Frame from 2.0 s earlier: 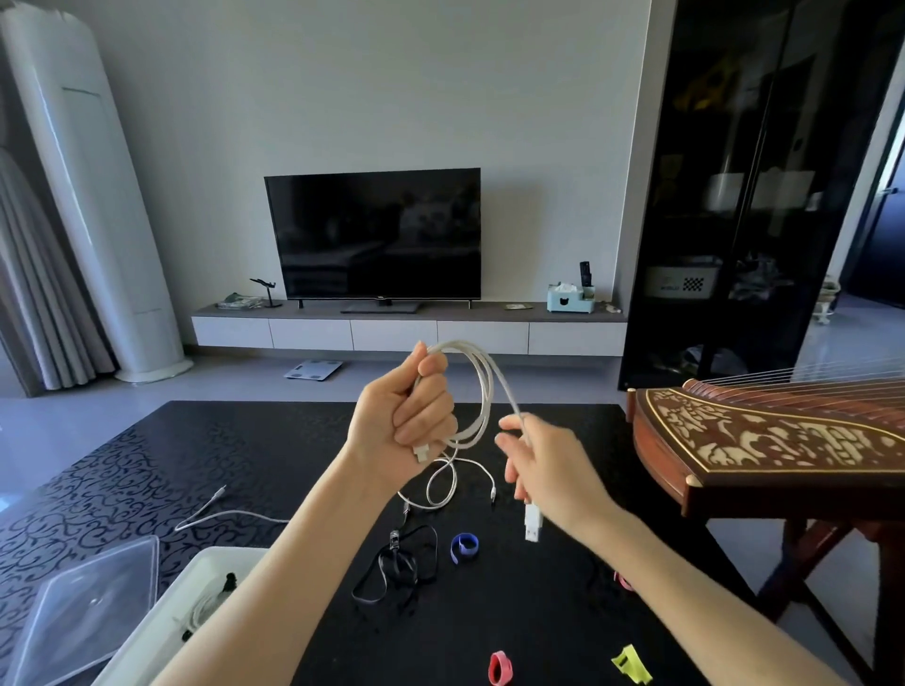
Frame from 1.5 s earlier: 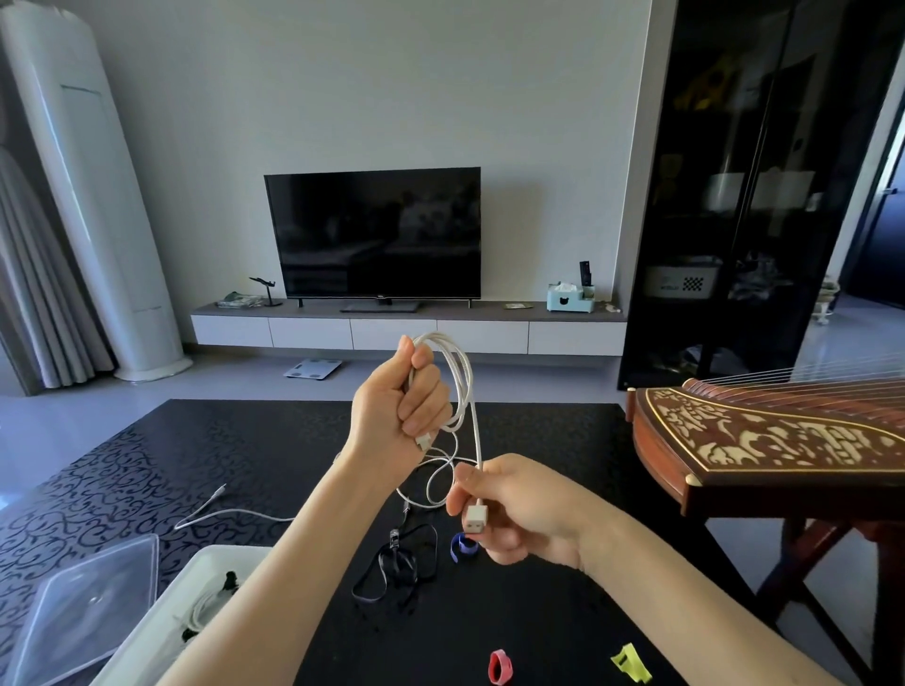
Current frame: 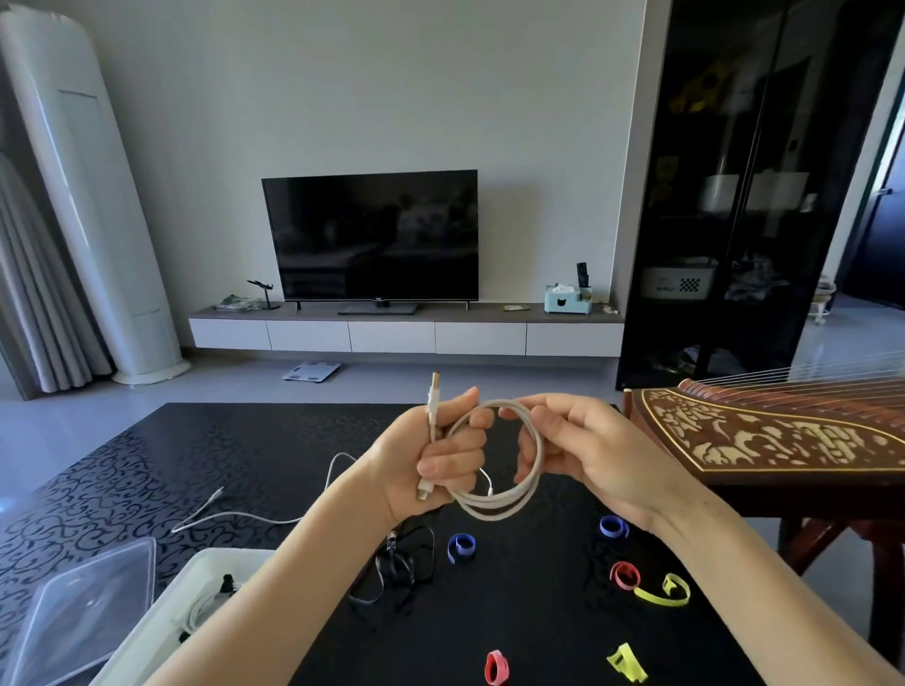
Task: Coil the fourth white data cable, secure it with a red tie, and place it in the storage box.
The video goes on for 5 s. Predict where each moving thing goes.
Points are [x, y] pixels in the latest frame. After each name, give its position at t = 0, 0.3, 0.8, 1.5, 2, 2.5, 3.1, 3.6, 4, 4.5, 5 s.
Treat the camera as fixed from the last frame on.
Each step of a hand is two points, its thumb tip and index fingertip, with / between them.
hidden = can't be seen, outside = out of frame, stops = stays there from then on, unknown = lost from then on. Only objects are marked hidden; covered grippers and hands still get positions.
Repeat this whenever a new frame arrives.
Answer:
white USB data cable: [492, 458] [486, 463] [489, 460] [505, 463] [504, 470] [491, 494] [406, 567] [432, 586] [468, 594] [476, 580] [476, 587]
red hook-and-loop tie: [496, 668] [496, 668] [496, 668] [496, 668] [496, 668] [496, 668] [482, 652] [485, 583] [485, 567] [479, 592] [471, 567]
left hand: [486, 390]/[485, 425] [465, 387]/[473, 433] [466, 381]/[462, 413] [478, 439]/[508, 451] [482, 434]/[497, 458] [468, 465]/[478, 488] [386, 540]/[394, 563] [413, 555]/[423, 581] [444, 559]/[466, 583] [473, 554]/[469, 588] [492, 552]/[484, 587]
right hand: [528, 410]/[493, 417] [518, 429]/[494, 432] [478, 392]/[484, 421] [503, 396]/[509, 423] [514, 407]/[515, 435] [523, 466]/[509, 481] [488, 648]/[518, 672] [501, 616]/[470, 578] [495, 596]/[476, 542] [473, 577]/[494, 614] [471, 577]/[464, 595]

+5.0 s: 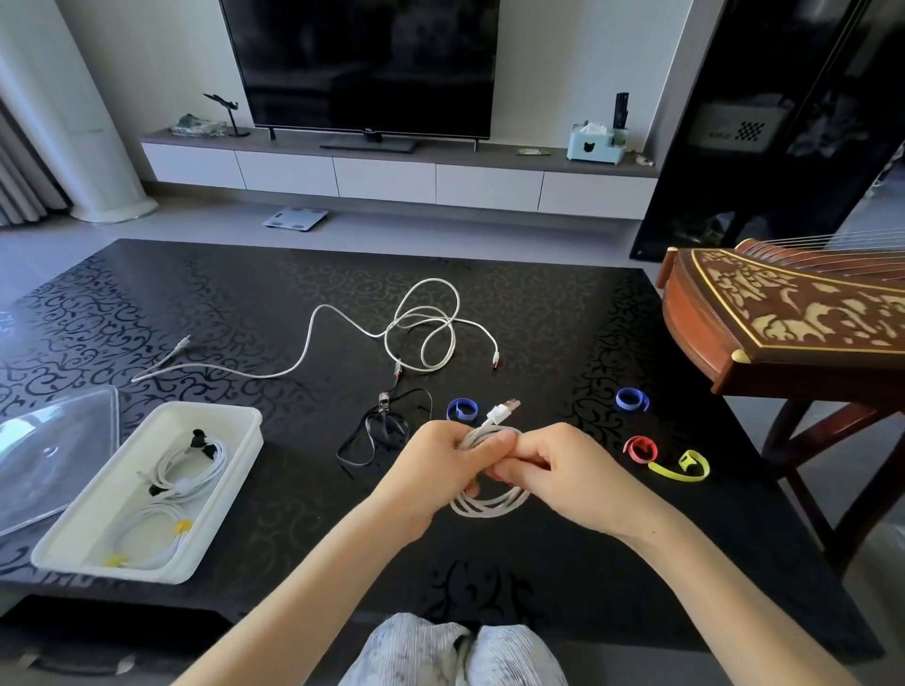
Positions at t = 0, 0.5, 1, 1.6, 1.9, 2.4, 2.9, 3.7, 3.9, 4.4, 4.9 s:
white USB data cable: [489, 471] [471, 449] [509, 460] [488, 444] [505, 459] [482, 438] [514, 472] [528, 443] [520, 437] [505, 415] [493, 404]
red hook-and-loop tie: [494, 462] [487, 431] [558, 372] [502, 433] [507, 401] [500, 424] [560, 452] [547, 410] [537, 402] [511, 379] [496, 367]
left hand: [511, 432]/[499, 471] [462, 422]/[472, 443] [490, 403]/[505, 444] [476, 402]/[489, 435] [497, 408]/[505, 444] [481, 396]/[484, 416] [530, 427]/[551, 425] [532, 379]/[552, 386] [528, 374]/[544, 380] [512, 362]/[527, 372] [497, 356]/[516, 361]
right hand: [484, 460]/[473, 478] [506, 427]/[499, 431] [630, 309]/[607, 314] [520, 456]/[529, 466] [518, 411]/[535, 457] [542, 453]/[548, 479] [555, 440]/[547, 446] [515, 373]/[517, 344] [505, 363]/[502, 348] [503, 333]/[496, 308] [492, 328]/[482, 311]

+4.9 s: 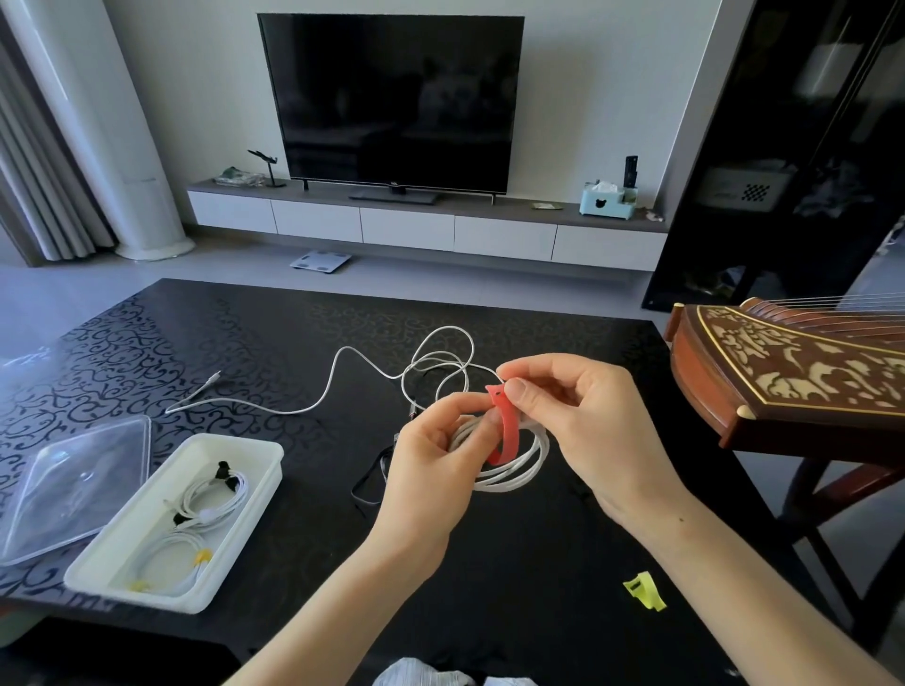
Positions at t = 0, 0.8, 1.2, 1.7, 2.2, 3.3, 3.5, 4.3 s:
white USB data cable: [502, 450] [492, 467] [516, 475] [504, 464] [501, 485] [516, 491] [522, 496] [541, 468]
red hook-and-loop tie: [503, 421] [502, 392] [520, 411] [490, 397] [480, 416] [519, 394] [525, 400] [547, 452]
left hand: [507, 406]/[523, 412] [491, 413]/[524, 424] [520, 421]/[543, 461] [492, 393]/[521, 461] [497, 426]/[513, 442] [525, 412]/[537, 445] [529, 422]/[544, 454] [562, 447]/[544, 431]
right hand: [503, 381]/[495, 366] [525, 297]/[514, 317] [515, 301]/[509, 327] [496, 369]/[480, 392] [510, 376]/[501, 380] [541, 365]/[516, 382] [536, 365]/[510, 386] [608, 492]/[589, 400]

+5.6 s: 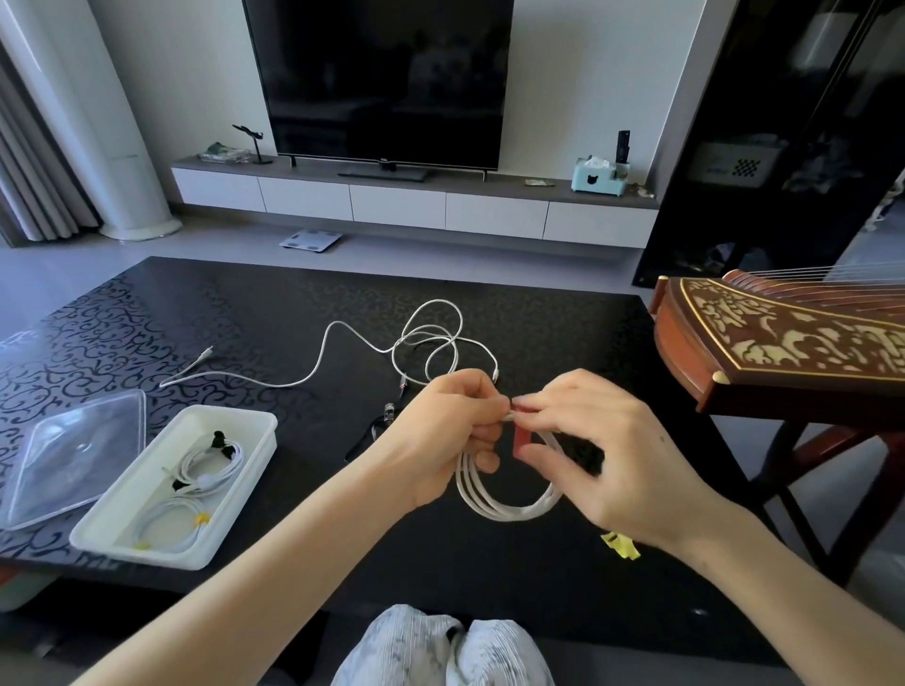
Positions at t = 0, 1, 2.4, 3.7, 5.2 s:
white USB data cable: [509, 467] [529, 498] [511, 476] [473, 468] [474, 448]
red hook-and-loop tie: [522, 431] [541, 461] [542, 489] [491, 462] [514, 438]
red hook-and-loop tie: [630, 459] [630, 459] [630, 459] [606, 450] [524, 475]
left hand: [508, 408]/[496, 418] [536, 439]/[517, 453] [486, 461]/[504, 469] [482, 430]/[478, 448] [455, 383]/[482, 436]
right hand: [519, 446]/[506, 425] [525, 468]/[503, 447] [551, 461]/[535, 456] [617, 470]/[622, 476] [501, 468]/[516, 507]

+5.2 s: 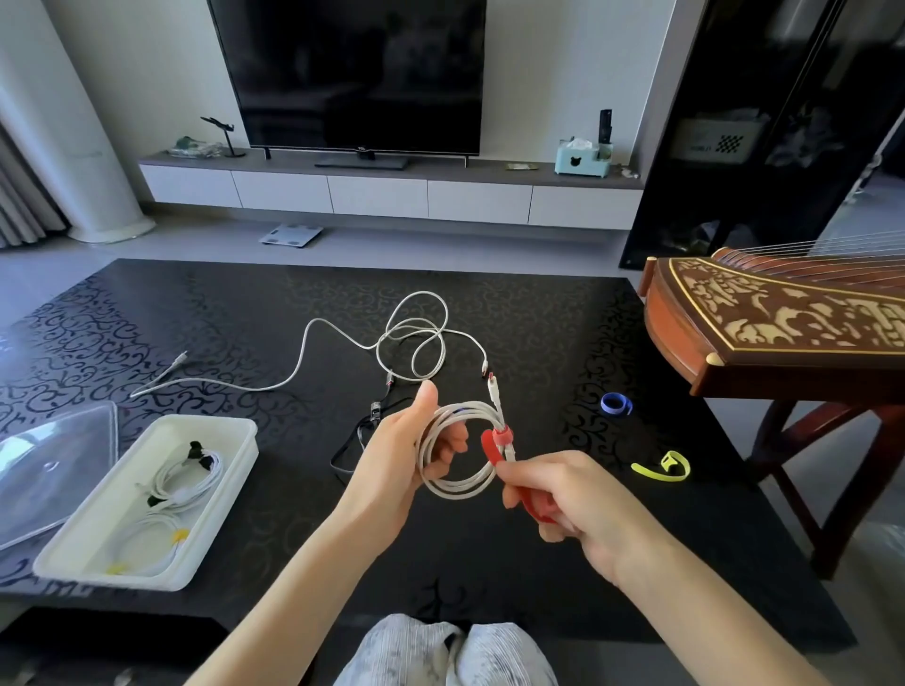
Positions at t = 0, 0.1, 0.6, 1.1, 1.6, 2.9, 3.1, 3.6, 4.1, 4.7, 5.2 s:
white USB data cable: [461, 450] [468, 452] [472, 465] [479, 460] [463, 465] [474, 493] [478, 496] [473, 492] [476, 486] [483, 494] [486, 553]
red hook-and-loop tie: [503, 437] [509, 439] [500, 449] [503, 447] [506, 444] [527, 477] [533, 479] [524, 468] [530, 463] [532, 492] [533, 516]
red hook-and-loop tie: [515, 481] [513, 482] [502, 482] [495, 470] [481, 465] [479, 442] [487, 441] [482, 431] [483, 434] [503, 410] [494, 477]
left hand: [438, 381]/[469, 436] [449, 391]/[470, 439] [469, 443]/[487, 438] [488, 416]/[487, 449] [457, 419]/[465, 423] [460, 419]/[498, 421] [463, 418]/[501, 422] [452, 414]/[491, 418] [458, 407]/[494, 416] [483, 433]/[512, 450] [484, 469]/[512, 494]
right hand: [491, 469]/[508, 511] [488, 472]/[512, 508] [490, 461]/[480, 472] [477, 450]/[468, 470] [523, 444]/[507, 429] [481, 400]/[469, 367] [482, 393]/[470, 374] [490, 375]/[474, 372] [488, 390]/[470, 391] [502, 314]/[502, 330] [487, 430]/[473, 440]

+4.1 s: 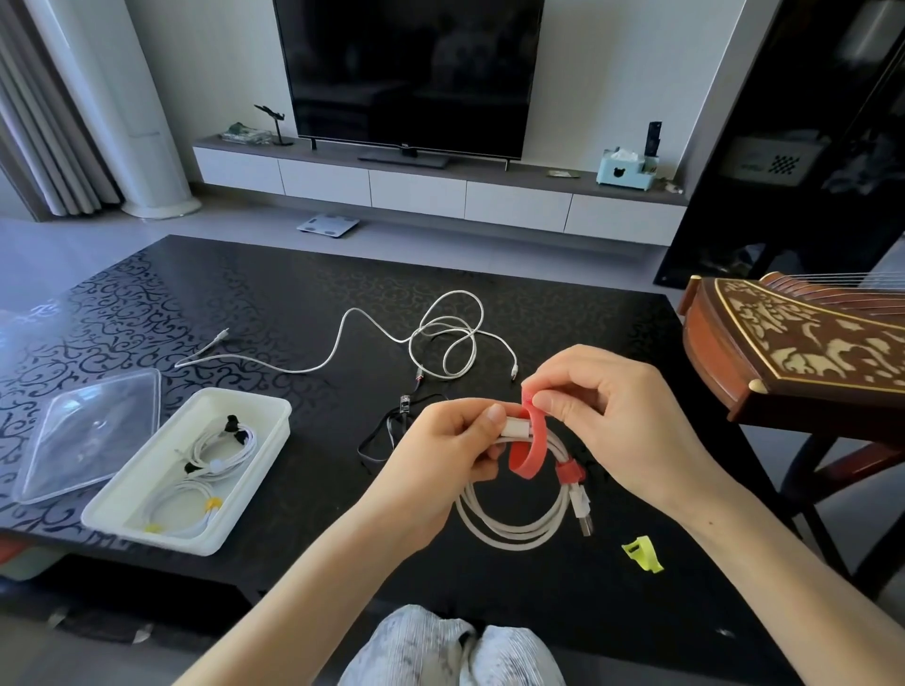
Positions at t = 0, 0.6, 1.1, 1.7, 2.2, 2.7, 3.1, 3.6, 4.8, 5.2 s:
white USB data cable: [513, 488] [521, 496] [520, 555] [534, 557] [526, 541] [514, 558] [524, 530] [533, 528] [522, 475] [327, 449]
red hook-and-loop tie: [570, 471] [570, 500] [569, 524] [567, 553] [565, 551] [577, 533] [586, 518] [596, 534] hidden [347, 486]
red hook-and-loop tie: [530, 437] [552, 410] [535, 470] [555, 482] [561, 469] [543, 502] [538, 501] [561, 471] [558, 444] [363, 431]
left hand: [501, 407]/[536, 420] [525, 436]/[553, 456] [523, 472]/[551, 500] [541, 513]/[554, 526] [552, 507]/[539, 474] [517, 471]/[524, 515] [544, 483]/[539, 494] [540, 499]/[531, 478] [507, 419]/[509, 443] [293, 452]/[302, 449]
right hand: [534, 394]/[516, 392] [558, 319]/[557, 336] [531, 433]/[516, 442] [549, 438]/[552, 475] [550, 434]/[536, 467] [545, 482]/[528, 493] [583, 527]/[542, 482] [597, 407]/[526, 459] [542, 442]/[542, 441] [345, 444]/[359, 435]

